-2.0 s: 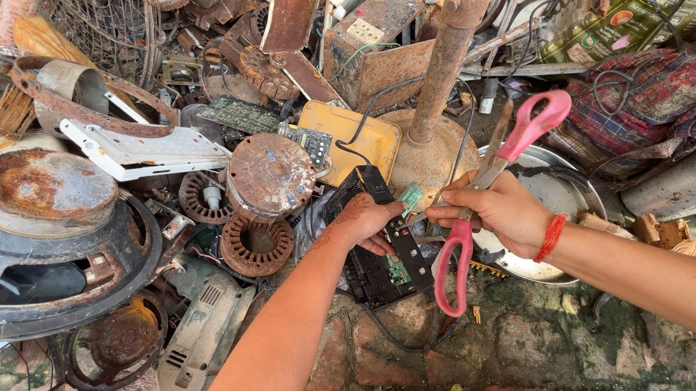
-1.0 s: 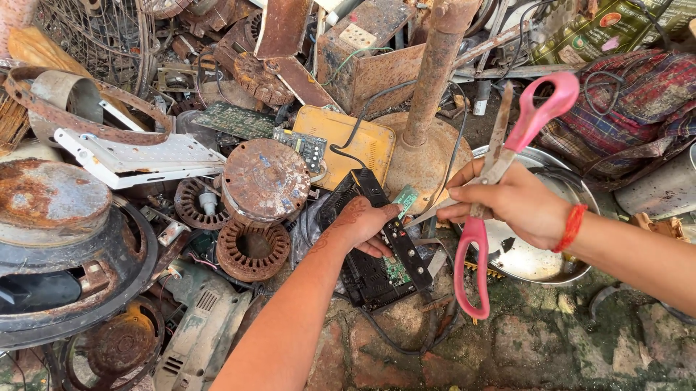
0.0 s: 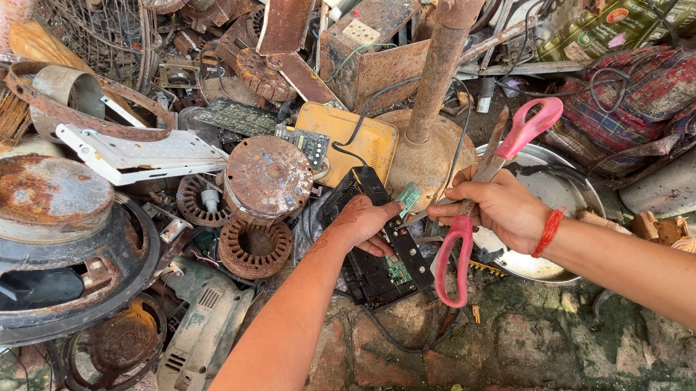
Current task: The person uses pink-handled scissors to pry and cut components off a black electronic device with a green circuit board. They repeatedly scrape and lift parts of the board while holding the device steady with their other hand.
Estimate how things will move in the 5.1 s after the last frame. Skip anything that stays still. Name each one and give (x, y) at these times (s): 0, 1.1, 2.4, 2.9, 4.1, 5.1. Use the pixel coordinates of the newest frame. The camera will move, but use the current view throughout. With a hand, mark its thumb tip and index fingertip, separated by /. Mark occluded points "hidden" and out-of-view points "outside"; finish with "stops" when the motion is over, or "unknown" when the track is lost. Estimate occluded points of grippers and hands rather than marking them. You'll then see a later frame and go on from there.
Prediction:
pink-handled scissors: (482, 178) (501, 175) (504, 243) (520, 179) (490, 181) (517, 192)
right hand: (452, 189)/(453, 189) (457, 186)/(449, 186) (465, 241)/(433, 241) (459, 199)/(448, 196) (453, 191)/(444, 190) (473, 208)/(466, 201)

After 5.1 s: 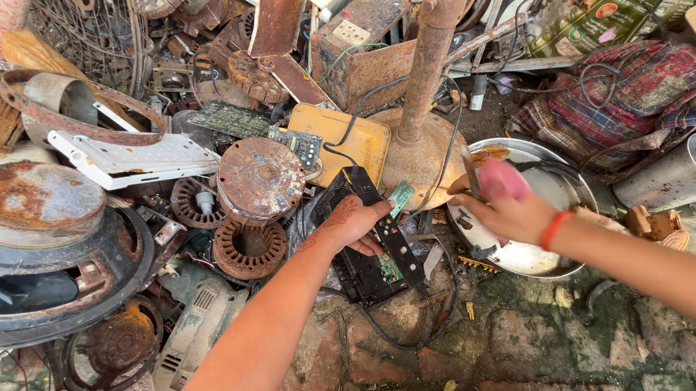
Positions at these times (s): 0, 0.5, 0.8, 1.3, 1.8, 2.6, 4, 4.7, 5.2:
pink-handled scissors: (487, 187) (386, 184) stops
left hand: (393, 200)/(376, 226) (388, 206)/(382, 230) (389, 204)/(391, 223) (390, 204)/(385, 233) (384, 202)/(383, 232) (386, 204)/(381, 233) (384, 204)/(386, 226) (384, 202)/(381, 232) (382, 203)/(380, 233)
right hand: (462, 204)/(456, 198) (399, 216)/(401, 212) (400, 230)/(393, 222) (396, 237)/(393, 228) (403, 238)/(391, 225) (393, 231)/(397, 227) (391, 226)/(396, 223) (391, 228)/(398, 229) (393, 237)/(397, 229)

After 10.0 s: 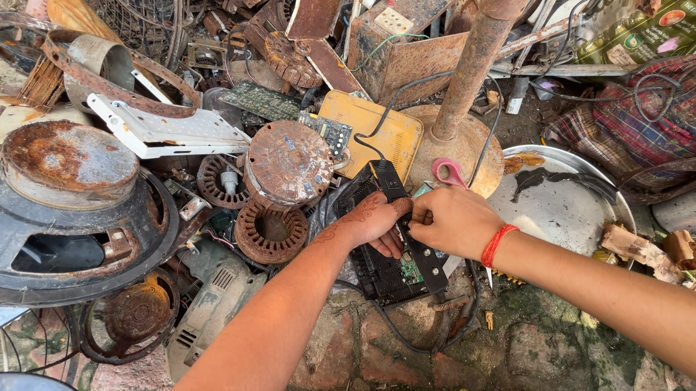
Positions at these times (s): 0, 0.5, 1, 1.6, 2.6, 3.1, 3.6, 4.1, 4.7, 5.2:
pink-handled scissors: (455, 179) (455, 179) (455, 179) (478, 207) (512, 152) (504, 169) (509, 164) (504, 171) (490, 165) (513, 198)
left hand: (409, 199)/(403, 228) (408, 198)/(405, 229) (408, 198)/(404, 226) (413, 197)/(391, 216) (411, 198)/(387, 215) (410, 197)/(398, 228) (411, 197)/(397, 227) (411, 197)/(401, 230) (416, 199)/(408, 228) (417, 201)/(409, 229)
right hand: (416, 229)/(422, 227) (415, 233)/(420, 230) (417, 222)/(425, 215) (472, 229)/(488, 213) (483, 166)/(479, 166) (465, 180)/(472, 177) (470, 176)/(474, 176) (470, 181)/(469, 176) (455, 188)/(469, 187) (460, 227)/(456, 215)

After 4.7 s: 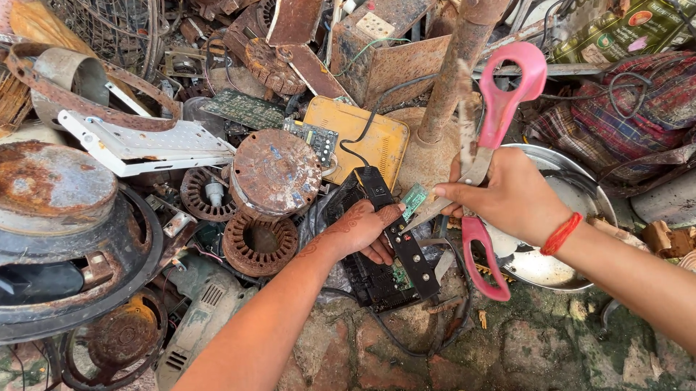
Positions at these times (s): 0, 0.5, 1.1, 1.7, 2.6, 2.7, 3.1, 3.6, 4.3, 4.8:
pink-handled scissors: (474, 172) (491, 208) (492, 170) (485, 173) (483, 174) (480, 172) (491, 220) (498, 177) (493, 176) (492, 180)
right hand: (442, 193)/(456, 191) (448, 233)/(443, 221) (454, 196)/(453, 190) (457, 183)/(458, 182) (451, 187)/(445, 168) (447, 191)/(441, 169) (459, 245)/(449, 235) (462, 201)/(467, 198) (461, 192)/(465, 188) (458, 199)/(462, 185)

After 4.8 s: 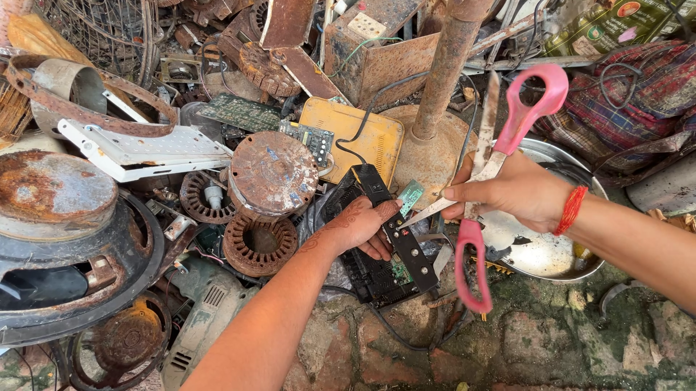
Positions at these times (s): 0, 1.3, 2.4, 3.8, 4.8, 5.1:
pink-handled scissors: (483, 174) (489, 177) (487, 221) (487, 178) (486, 265) (476, 197)
right hand: (450, 194)/(454, 180) (456, 195)/(463, 187) (456, 236)/(460, 232) (456, 193)/(452, 188) (459, 273)/(449, 257) (451, 210)/(459, 207)

